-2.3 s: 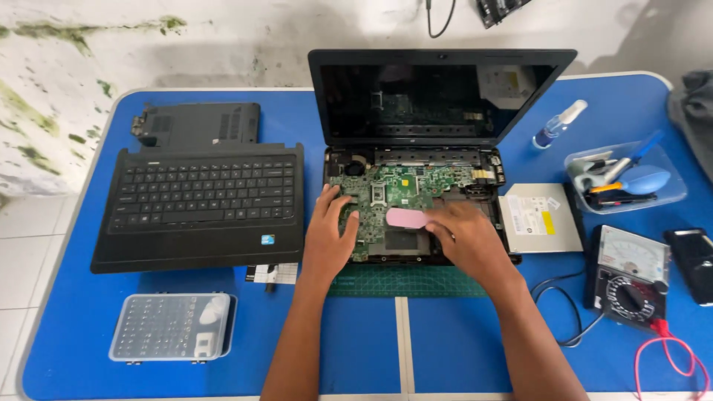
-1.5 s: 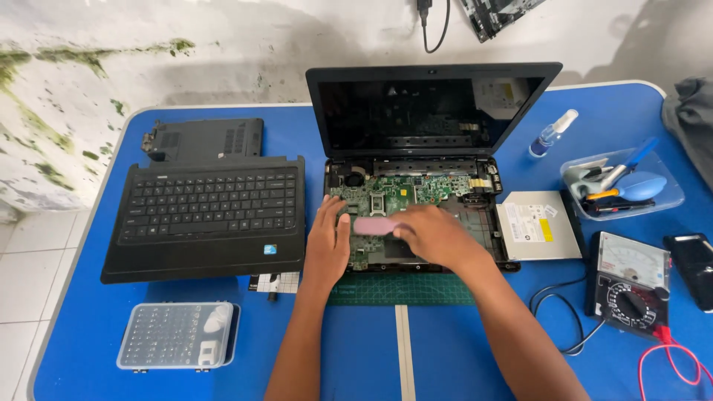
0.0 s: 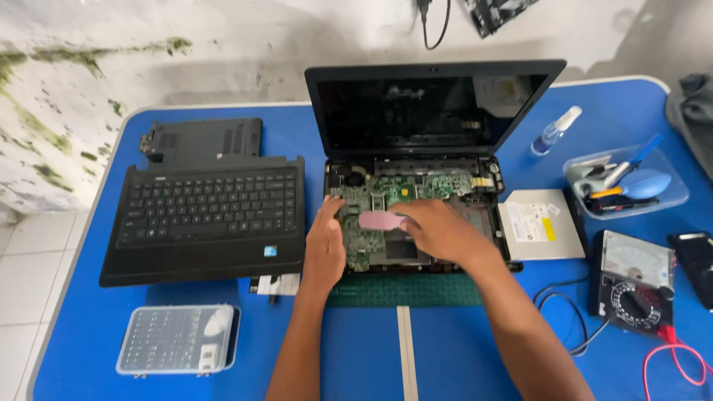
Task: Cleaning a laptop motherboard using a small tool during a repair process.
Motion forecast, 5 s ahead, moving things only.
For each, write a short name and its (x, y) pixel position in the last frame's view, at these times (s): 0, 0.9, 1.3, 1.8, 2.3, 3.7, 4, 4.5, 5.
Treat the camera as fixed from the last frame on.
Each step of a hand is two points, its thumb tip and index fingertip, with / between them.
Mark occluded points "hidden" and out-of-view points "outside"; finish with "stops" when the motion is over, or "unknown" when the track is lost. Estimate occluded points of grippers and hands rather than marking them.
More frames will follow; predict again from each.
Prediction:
pink cleaning brush: (384, 221) (360, 229) (357, 213) (358, 240) (375, 209) (375, 203) (377, 209) (391, 198) (404, 211)
left hand: (332, 219)/(345, 203) (306, 222)/(344, 199) (308, 222)/(328, 190) (319, 221)/(331, 188) (340, 220)/(341, 196) (355, 222)/(359, 214) stops
right hand: (402, 226)/(383, 215) (382, 239)/(371, 236) (388, 226)/(368, 220) (389, 241)/(370, 240) (405, 215)/(386, 208) (400, 216)/(392, 211) (403, 220)/(393, 217) (420, 210)/(404, 201) (438, 221)/(412, 205)

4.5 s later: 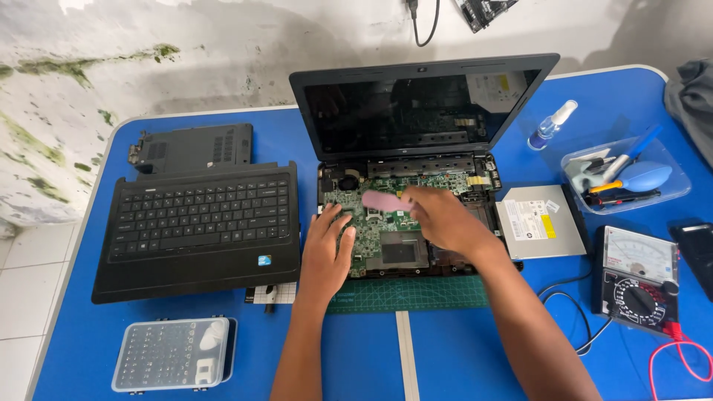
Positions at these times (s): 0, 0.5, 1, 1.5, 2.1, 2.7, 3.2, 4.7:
pink cleaning brush: (385, 202) (399, 215) (408, 216) (404, 218) (412, 210) (407, 206) (412, 197) (436, 207)
right hand: (415, 213)/(399, 204) (434, 224)/(407, 209) (445, 226)/(413, 211) (437, 222)/(410, 210) (445, 215)/(416, 207) (443, 216)/(408, 205) (445, 213)/(414, 201) (467, 219)/(443, 197)

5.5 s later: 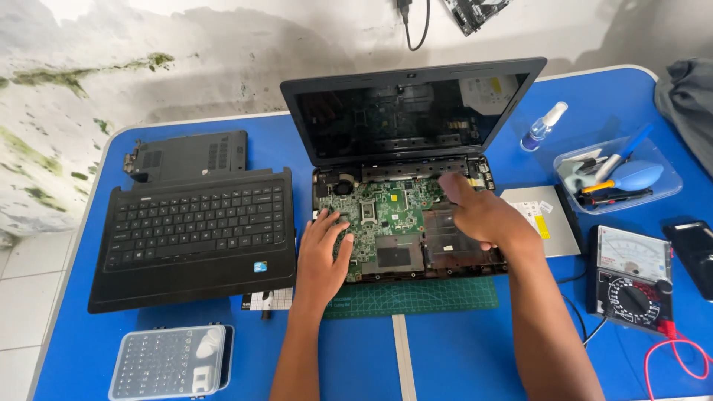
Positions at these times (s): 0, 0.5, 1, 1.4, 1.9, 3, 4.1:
pink cleaning brush: (455, 188) (429, 197) (446, 188) (452, 183) (460, 180) (482, 171) (475, 175)
right hand: (465, 213)/(454, 181) (453, 217)/(429, 195) (455, 210)/(437, 194) (460, 193)/(453, 175) (463, 189)/(454, 174) (485, 185)/(474, 162) (481, 194)/(474, 178)

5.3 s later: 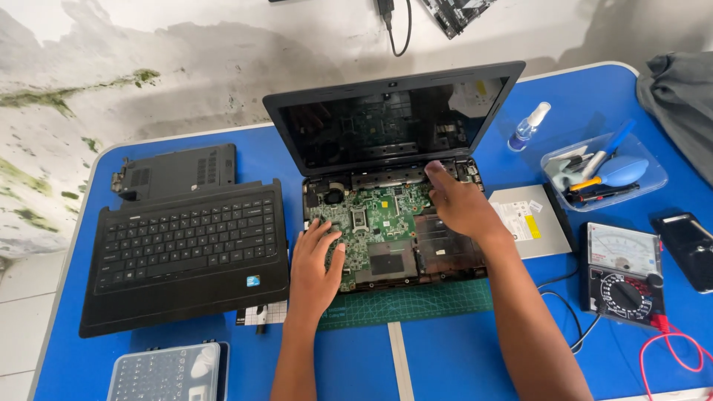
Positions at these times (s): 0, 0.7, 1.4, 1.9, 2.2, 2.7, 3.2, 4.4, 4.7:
pink cleaning brush: (436, 172) (429, 170) (416, 175) (405, 180) (419, 180) (404, 178) (418, 179) (378, 180) (359, 184)
right hand: (436, 196)/(428, 174) (431, 204)/(430, 184) (420, 206)/(418, 187) (415, 203)/(410, 188) (427, 204)/(425, 182) (411, 208)/(408, 191) (446, 205)/(436, 176) (398, 213)/(385, 189) (386, 222)/(368, 196)

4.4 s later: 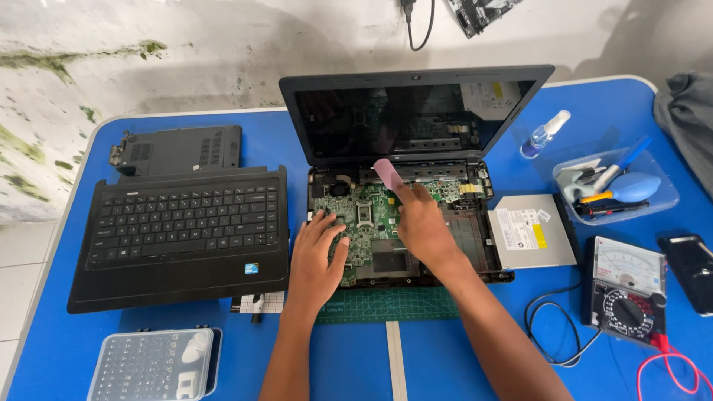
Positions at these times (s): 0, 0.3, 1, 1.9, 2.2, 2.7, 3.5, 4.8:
pink cleaning brush: (389, 175) (369, 177) (363, 186) (384, 178) (399, 174) (399, 176) (376, 182) (384, 185)
right hand: (406, 210)/(395, 184) (393, 219)/(377, 190) (398, 224)/(375, 193) (415, 213)/(389, 182) (426, 206)/(401, 179) (424, 203)/(401, 185) (404, 203)/(383, 183) (411, 202)/(390, 187)

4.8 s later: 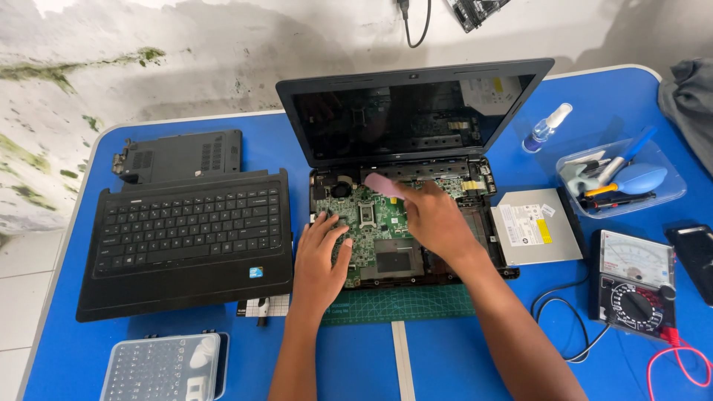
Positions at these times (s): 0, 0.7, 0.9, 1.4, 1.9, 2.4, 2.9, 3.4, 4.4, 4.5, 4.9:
pink cleaning brush: (384, 186) (395, 178) (399, 176) (400, 174) (383, 188) (392, 175) (392, 188) (394, 175) (443, 175) (456, 171) (409, 196)
right hand: (412, 202)/(391, 187) (421, 199)/(403, 181) (425, 195)/(408, 180) (423, 196)/(404, 179) (412, 205)/(391, 189) (418, 197)/(400, 179) (418, 204)/(397, 187) (421, 198)/(403, 180) (465, 215)/(456, 191) (473, 210)/(464, 186) (440, 225)/(421, 203)

